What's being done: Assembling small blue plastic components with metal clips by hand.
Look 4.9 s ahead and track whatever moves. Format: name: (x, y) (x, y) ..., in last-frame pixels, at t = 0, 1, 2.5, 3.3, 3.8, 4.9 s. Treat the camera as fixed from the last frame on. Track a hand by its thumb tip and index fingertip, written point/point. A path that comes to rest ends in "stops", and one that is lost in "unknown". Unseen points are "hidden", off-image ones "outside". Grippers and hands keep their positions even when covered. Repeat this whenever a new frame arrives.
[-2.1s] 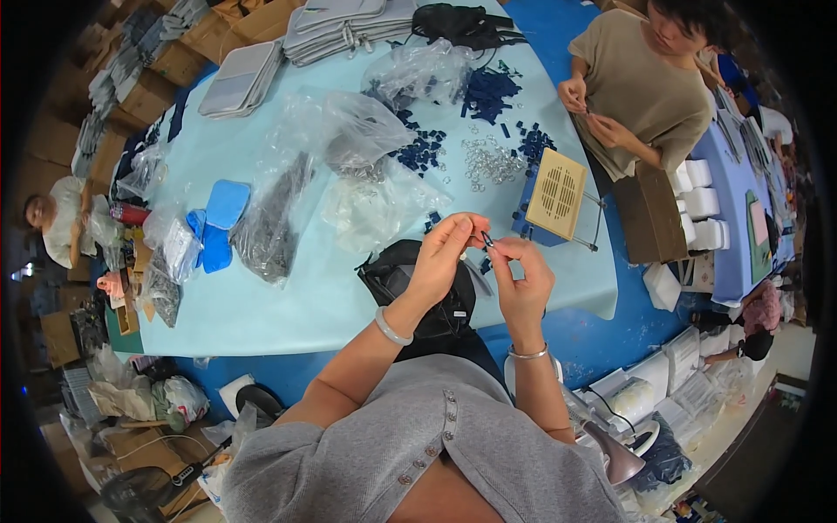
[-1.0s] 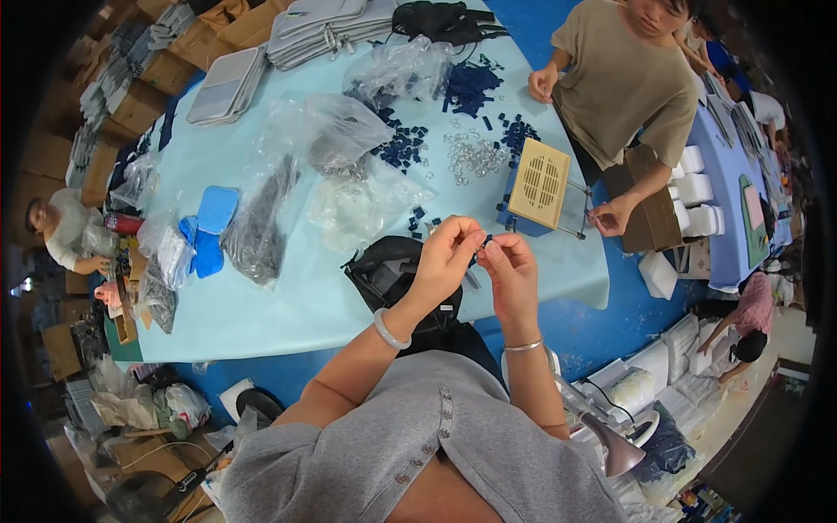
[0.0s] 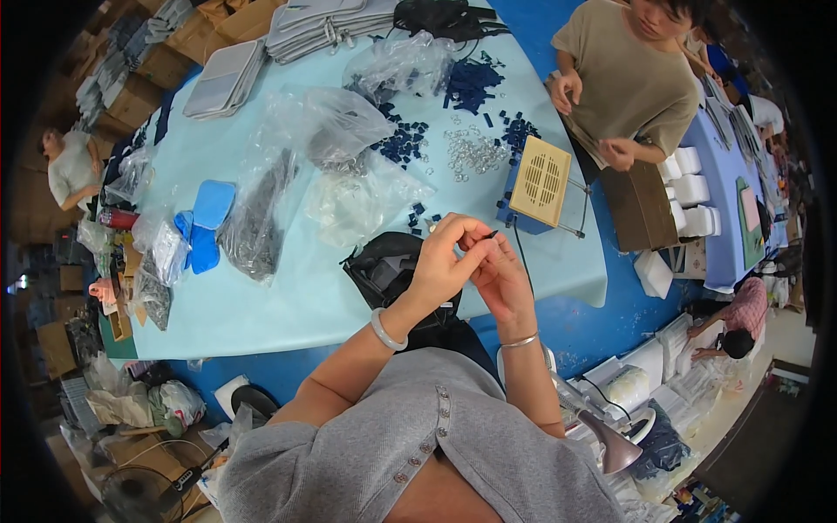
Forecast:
navy webbing loop with metal ring: (490, 235) (420, 214) hidden hidden hidden hidden
navy webbing loop with metal ring: hidden (472, 256) (497, 240) (508, 238) (505, 240) (524, 220)
left hand: (486, 240)/(486, 231) (420, 206)/(417, 205) (488, 247)/(490, 240) (498, 249)/(501, 243) (497, 241)/(490, 239) (518, 222)/(517, 217)
right hand: (493, 241)/(488, 237) (495, 264)/(493, 260) (496, 249)/(503, 245) (509, 250)/(513, 240) (509, 244)/(508, 241) (523, 229)/(526, 223)

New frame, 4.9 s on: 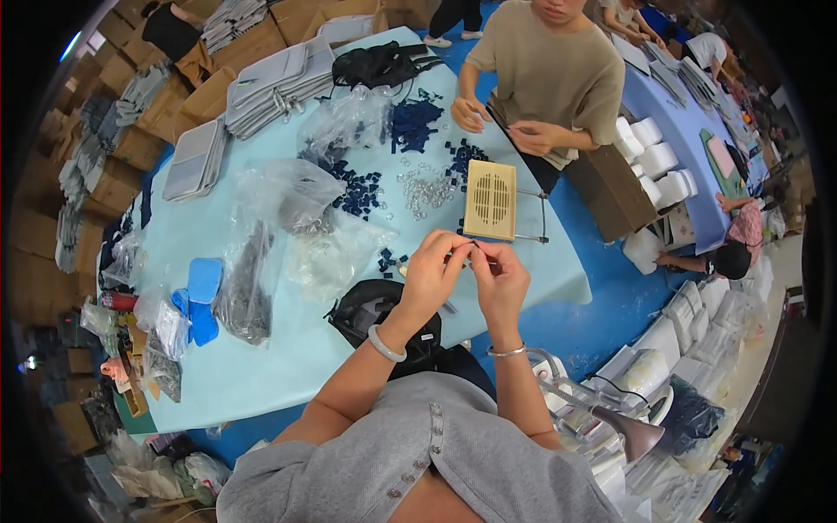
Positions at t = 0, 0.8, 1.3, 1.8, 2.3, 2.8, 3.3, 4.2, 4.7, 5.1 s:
navy webbing loop with metal ring: (473, 243) (469, 232) (469, 231) (466, 238) (463, 228) (461, 229) (443, 230) (448, 239) (449, 250) (453, 261)
left hand: (467, 246)/(465, 242) (457, 226)/(467, 227) (456, 228)/(470, 228) (457, 235)/(462, 229) (453, 224)/(455, 221) (450, 228)/(453, 226) (434, 226)/(439, 218) (429, 238)/(444, 234) (434, 245)/(444, 240) (440, 256)/(442, 253)
right hand: (476, 251)/(478, 245) (481, 239)/(479, 229) (479, 242)/(479, 232) (467, 247)/(475, 234) (459, 239)/(466, 222) (460, 241)/(463, 226) (476, 240)/(487, 230) (460, 248)/(472, 234) (451, 258)/(458, 243) (448, 269)/(455, 255)

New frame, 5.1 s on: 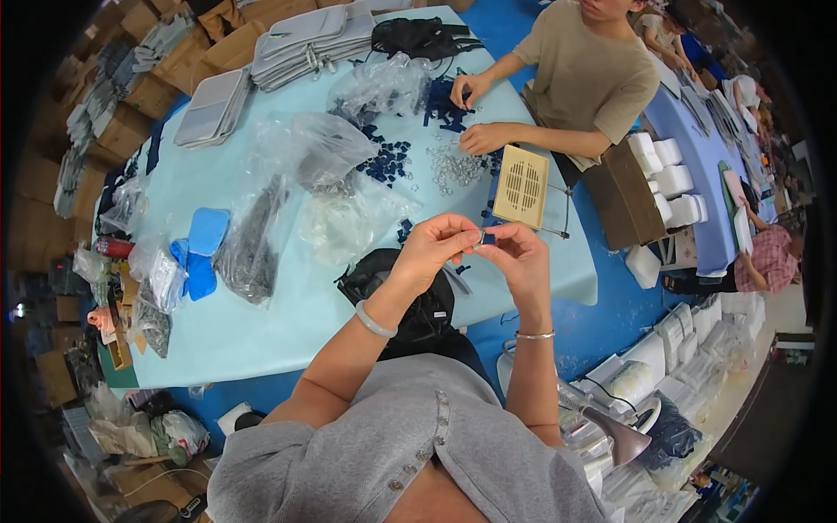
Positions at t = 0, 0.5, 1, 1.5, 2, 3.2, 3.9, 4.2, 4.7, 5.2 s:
navy webbing loop with metal ring: (487, 239) (478, 250) (472, 246) (481, 241) (492, 246) (494, 251) (502, 256) (507, 256) (529, 264) (536, 264)
left hand: (475, 233)/(476, 230) (469, 242)/(465, 233) (472, 247)/(469, 237) (474, 246)/(475, 232) (483, 252)/(489, 243) (484, 253)/(486, 248) (496, 252)/(497, 256) (503, 253)/(504, 257) (525, 261)/(523, 260) (530, 261)/(528, 262)
right hand: (480, 247)/(488, 234) (482, 254)/(485, 243) (481, 258)/(486, 252) (487, 255)/(493, 252) (498, 249)/(499, 247) (498, 255)/(498, 251) (503, 261)/(505, 254) (511, 261)/(510, 258) (534, 266)/(535, 265) (538, 266)/(537, 265)

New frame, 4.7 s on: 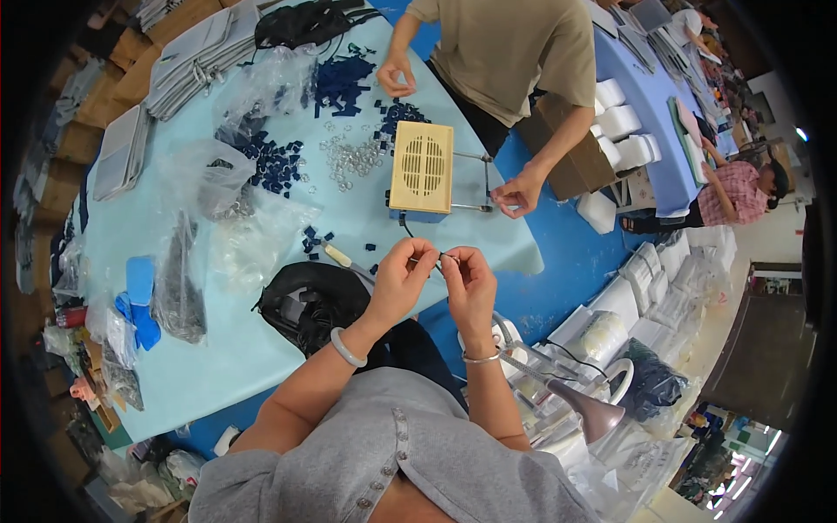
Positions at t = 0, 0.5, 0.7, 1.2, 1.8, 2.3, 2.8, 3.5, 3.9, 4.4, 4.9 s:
navy webbing loop with metal ring: (439, 258) (450, 254) (457, 251) (495, 192) (494, 193) (493, 192) (491, 192) (477, 219) (428, 233) (402, 240) (382, 249)
left hand: (433, 255)/(432, 254) (441, 253)/(439, 254) (447, 250)/(449, 247) (432, 276)/(439, 272) (431, 275)/(438, 272) (432, 275)/(438, 271) (432, 274)/(438, 271) (433, 249)/(434, 241) (417, 234)/(416, 232) (393, 241)/(392, 238) (365, 240)/(370, 243)
right hand: (446, 258)/(448, 256) (452, 257)/(451, 255) (462, 250)/(462, 249) (499, 193)/(502, 191) (498, 193)/(500, 191) (497, 193)/(499, 190) (496, 191)/(498, 189) (480, 216)/(476, 216) (430, 235)/(427, 234) (411, 240)/(404, 238) (388, 253)/(386, 247)

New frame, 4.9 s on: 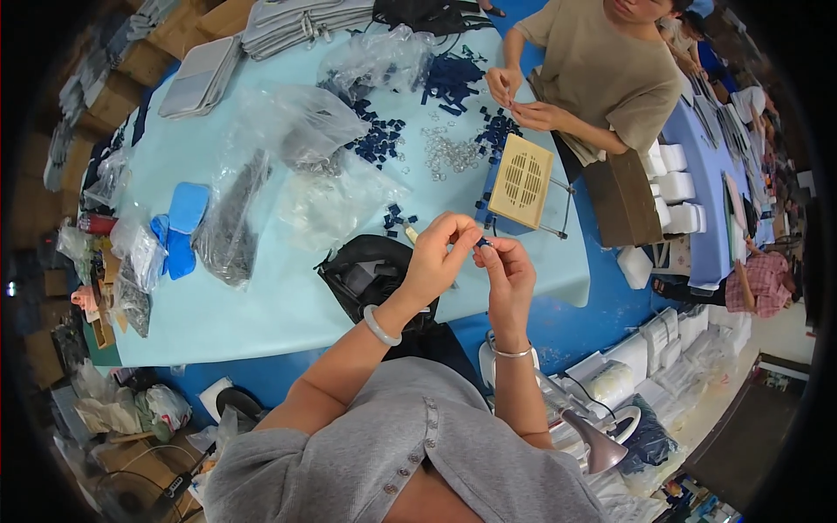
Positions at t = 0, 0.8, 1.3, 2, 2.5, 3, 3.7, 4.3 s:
navy webbing loop with metal ring: (481, 242) (467, 239) (467, 242) (470, 258) (468, 249) (462, 250) (469, 248) (475, 270)
left hand: (471, 230)/(472, 233) (453, 228)/(458, 232) (457, 238)/(458, 233) (465, 251)/(469, 245) (458, 249)/(459, 246) (457, 246)/(456, 244) (460, 247)/(463, 244) (471, 272)/(469, 268)
right hand: (486, 247)/(483, 242) (472, 249)/(473, 242) (472, 247)/(470, 242) (480, 258)/(464, 247) (474, 251)/(476, 249) (470, 249)/(471, 250) (480, 250)/(478, 245) (480, 272)/(483, 270)

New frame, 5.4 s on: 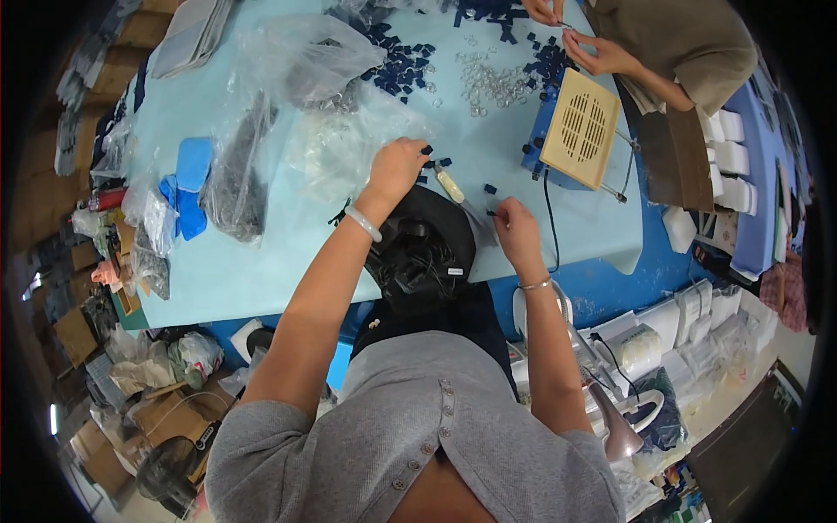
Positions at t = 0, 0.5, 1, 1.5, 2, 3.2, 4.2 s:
navy webbing loop with metal ring: (492, 213) (500, 215) (514, 227) (520, 233) (526, 237) (519, 220) (520, 210)
left hand: (425, 157)/(422, 151) (486, 222)/(492, 208) (503, 238)/(505, 220) (507, 244)/(511, 230) (508, 246)/(528, 228) (504, 236)/(509, 225) (508, 210)/(510, 204)
right hand: (498, 218)/(500, 209) (507, 227)/(514, 215) (521, 236)/(521, 218) (524, 243)/(529, 219) (531, 242)/(534, 227) (525, 233)/(533, 213) (515, 222)/(527, 207)

